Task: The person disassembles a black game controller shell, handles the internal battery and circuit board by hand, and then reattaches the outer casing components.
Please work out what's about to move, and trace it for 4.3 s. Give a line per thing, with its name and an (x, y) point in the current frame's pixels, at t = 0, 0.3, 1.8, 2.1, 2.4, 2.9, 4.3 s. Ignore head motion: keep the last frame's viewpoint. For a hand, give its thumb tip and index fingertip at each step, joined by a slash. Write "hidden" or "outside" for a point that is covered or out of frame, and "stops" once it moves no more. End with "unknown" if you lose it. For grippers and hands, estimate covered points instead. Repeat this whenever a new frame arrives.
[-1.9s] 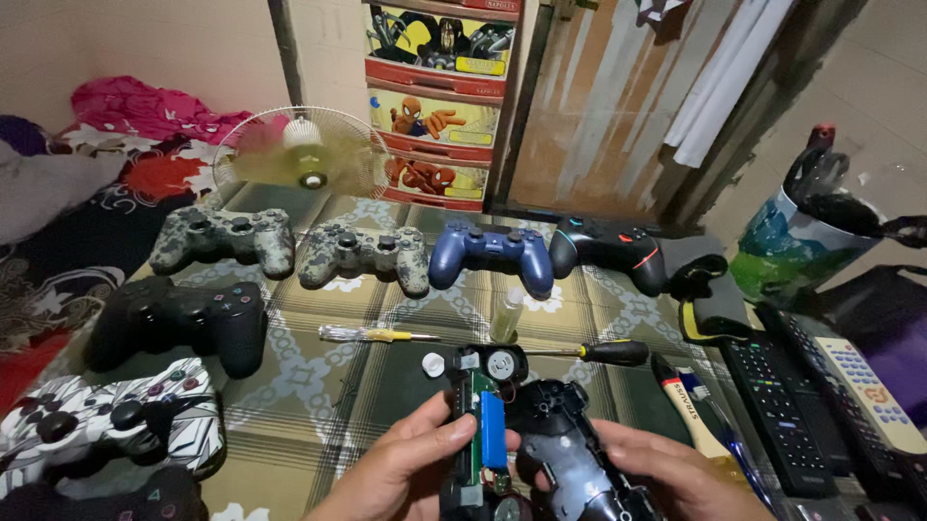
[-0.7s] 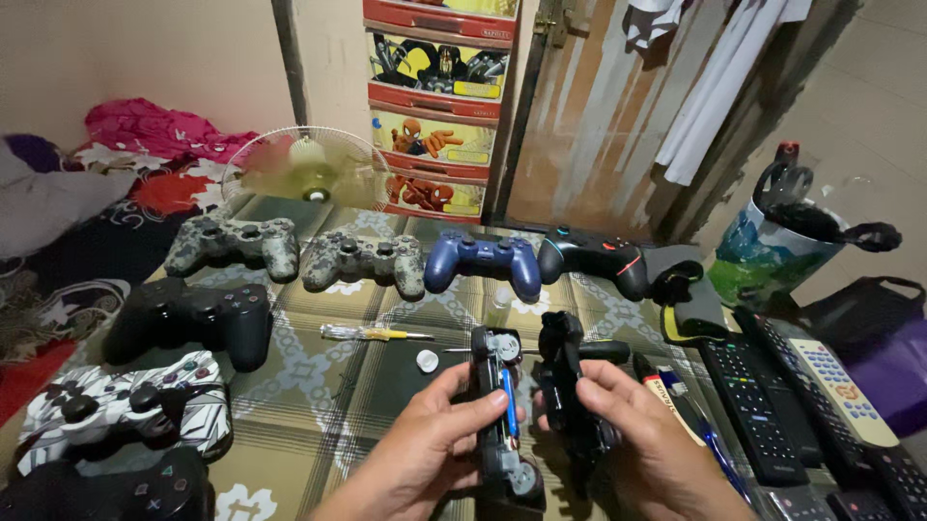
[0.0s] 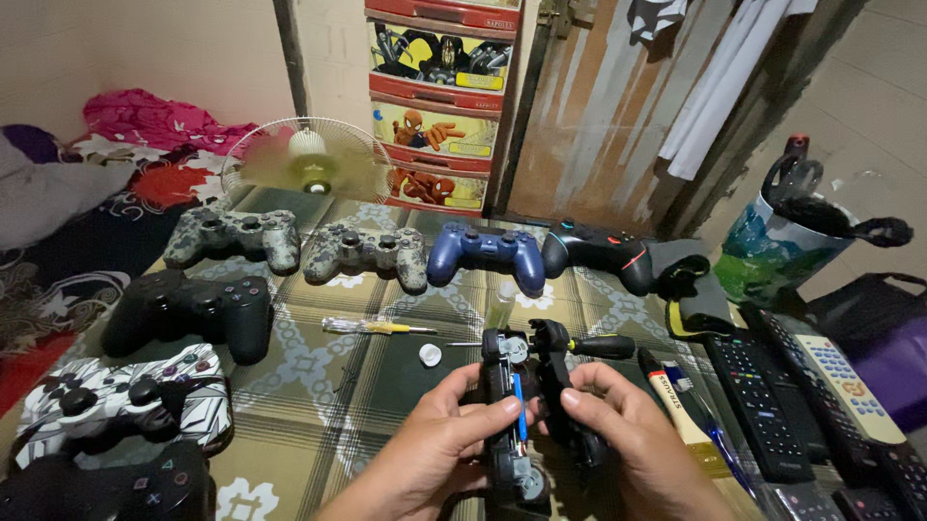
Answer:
black controller front half with circuit board and blue battery: (510, 417) (510, 417) (468, 397) (455, 366) (454, 363) (463, 376) (475, 394)
black controller back shell: (563, 398) (560, 398) (587, 399) (580, 405) (552, 412) (582, 434) (560, 455)
left hand: (512, 398)/(513, 371) (515, 399)/(511, 372) (483, 371)/(478, 370) (445, 337)/(465, 346) (440, 338)/(480, 348) (457, 351)/(464, 363) (473, 365)/(478, 380)
right hand: (569, 395)/(563, 390) (569, 396)/(562, 396) (623, 372)/(569, 360) (613, 375)/(555, 363) (583, 401)/(528, 370) (610, 402)/(587, 390) (582, 400)/(564, 399)

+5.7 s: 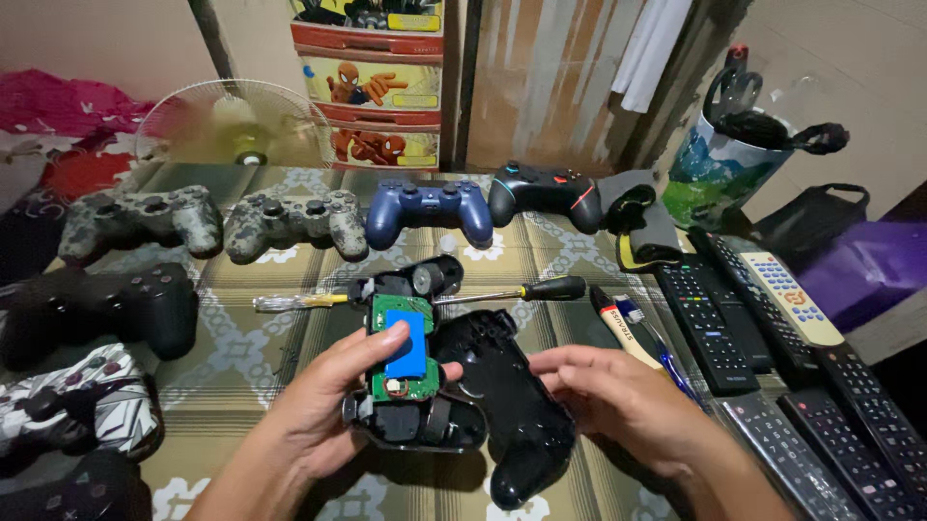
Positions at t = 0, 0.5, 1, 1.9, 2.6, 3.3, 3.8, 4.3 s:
black controller front half with circuit board and blue battery: (406, 352) (406, 355) (405, 360) (443, 371) (455, 384) stops
black controller back shell: (507, 402) (524, 413) (561, 323) (526, 352) (506, 367) (499, 375) stops
left hand: (396, 327)/(407, 334) (394, 324)/(422, 334) (407, 329)/(420, 335) (433, 351)/(454, 337) (455, 361)/(460, 341) (459, 366)/(454, 338) (461, 369)/(452, 339) (463, 372)/(443, 343)
right hand: (562, 368)/(526, 370) (552, 385)/(489, 377) (600, 290)/(531, 299) (544, 320)/(512, 323) (512, 345)/(514, 359) (499, 355)/(505, 365) (499, 361)/(511, 370) (495, 363)/(509, 371)

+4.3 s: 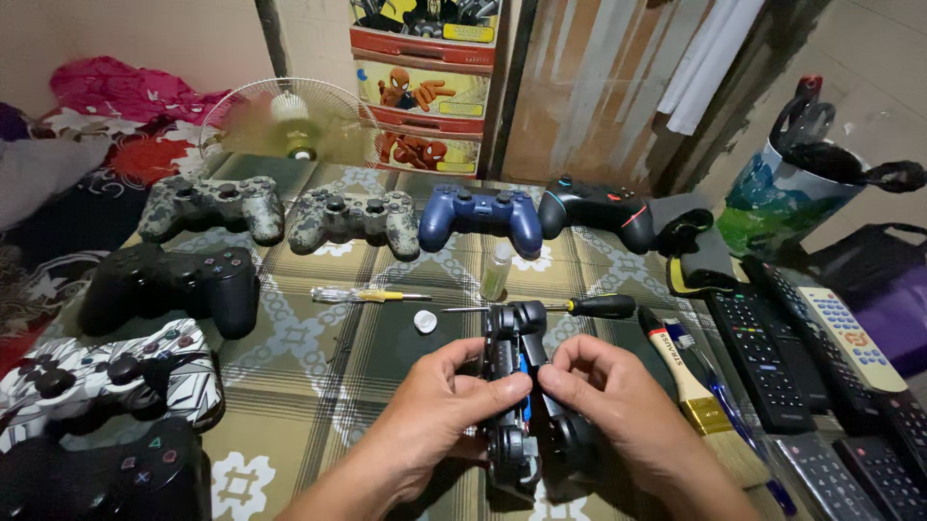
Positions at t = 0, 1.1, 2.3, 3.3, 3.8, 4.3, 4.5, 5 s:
black controller front half with circuit board and blue battery: (508, 395) (505, 390) (510, 399) (520, 410) (517, 403) (480, 361) (481, 362) (501, 388)
black controller back shell: (547, 394) (535, 387) (534, 398) (541, 407) (539, 400) (502, 360) (502, 361) (527, 385)
left hand: (518, 380)/(491, 350) (519, 378)/(491, 344) (527, 391)/(508, 352) (543, 413)/(540, 365) (537, 404)/(533, 359) (496, 353)/(490, 323) (498, 349)/(493, 324) (514, 391)/(527, 340)
right hand: (546, 374)/(558, 383) (537, 378)/(549, 381) (537, 367)/(542, 400) (560, 329)/(538, 317) (569, 331)/(542, 313) (531, 388)/(515, 355) (538, 387)/(507, 353) (549, 370)/(524, 355)

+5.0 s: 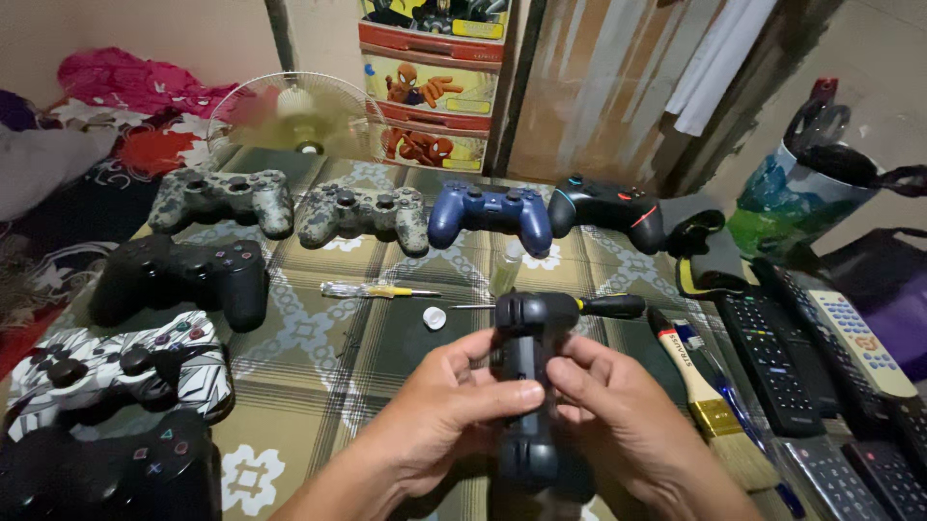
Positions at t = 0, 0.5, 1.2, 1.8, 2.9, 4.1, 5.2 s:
black controller front half with circuit board and blue battery: (514, 388) (518, 411) (532, 362) (539, 366) (554, 383) (567, 334) (513, 365)
black controller back shell: (540, 385) (541, 438) (535, 392) (541, 397) (555, 404) (557, 354) (548, 379)
left hand: (531, 391)/(542, 340) (526, 414)/(545, 388) (508, 357)/(506, 356) (519, 396)/(516, 366) (541, 428)/(529, 369) (439, 297)/(486, 294) (528, 387)/(517, 288)
right hand: (562, 371)/(537, 355) (584, 394)/(550, 349) (577, 368)/(568, 352) (579, 398)/(568, 366) (569, 420)/(571, 377) (606, 344)/(584, 355) (554, 413)/(549, 340)

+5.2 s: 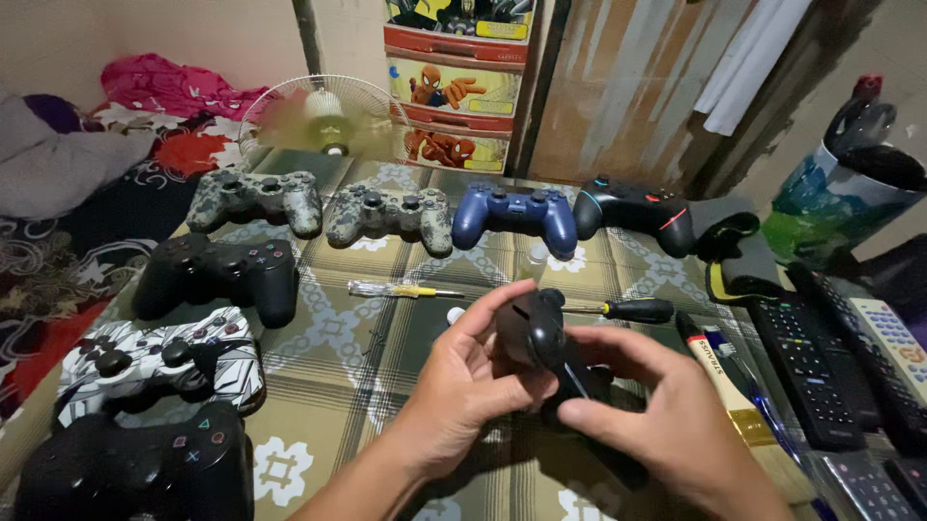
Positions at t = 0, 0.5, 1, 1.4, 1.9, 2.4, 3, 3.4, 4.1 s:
black controller front half with circuit board and blue battery: (530, 365) (526, 361) (526, 361) (531, 369) (533, 379) (543, 364) (542, 354) (534, 341) (521, 359)
black controller back shell: (566, 379) (569, 382) (569, 384) (573, 389) (565, 384) (573, 371) (574, 359) (562, 340) (549, 353)
left hand: (545, 387)/(534, 286) (547, 396)/(535, 291) (548, 402)/(535, 291) (553, 413)/(544, 301) (539, 414)/(514, 298) (550, 421)/(549, 332) (545, 406)/(551, 320) (489, 367)/(467, 272) (517, 345)/(525, 328)
right hand: (573, 414)/(567, 339) (560, 415)/(560, 353) (561, 415)/(565, 349) (563, 424)/(565, 355) (610, 376)/(598, 332) (590, 376)/(580, 338) (565, 421)/(569, 334) (557, 430)/(565, 338) (572, 434)/(565, 372)

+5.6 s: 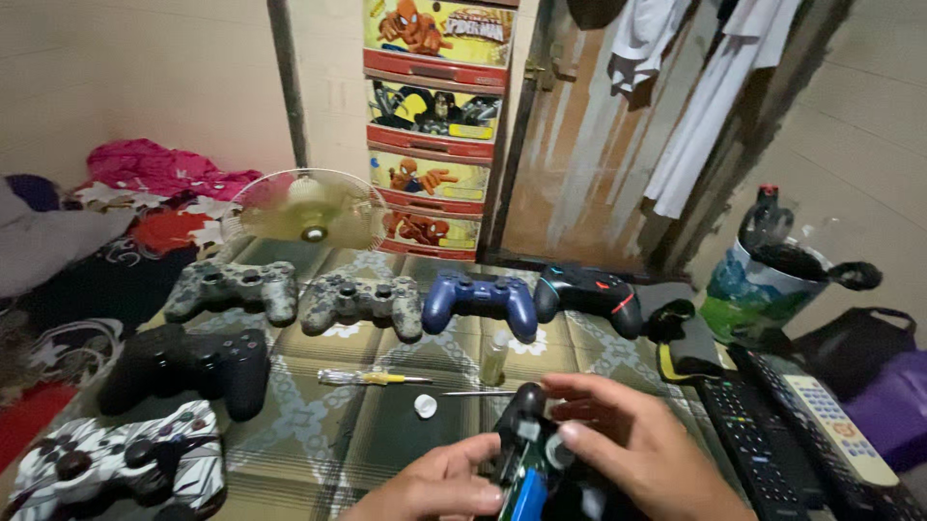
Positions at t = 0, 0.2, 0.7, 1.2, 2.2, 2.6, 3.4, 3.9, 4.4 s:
black controller front half with circuit board and blue battery: (521, 485) (533, 500) (525, 507) (511, 517) (511, 444) (492, 425) (492, 427) (495, 431) (505, 444)
left hand: (495, 495)/(538, 455) (501, 508)/(546, 487) (494, 501)/(529, 491) (483, 506)/(531, 503) (469, 430)/(479, 398) (460, 421)/(458, 394) (463, 422)/(461, 397) (468, 425)/(462, 401) (460, 423)/(470, 401)
right hand: (569, 439)/(547, 388) (552, 460)/(526, 431) (559, 485)/(522, 433) (548, 509)/(529, 464) (568, 438)/(556, 419) (575, 469)/(559, 427) (561, 462)/(555, 448) (567, 472)/(552, 451) (572, 450)/(554, 419)

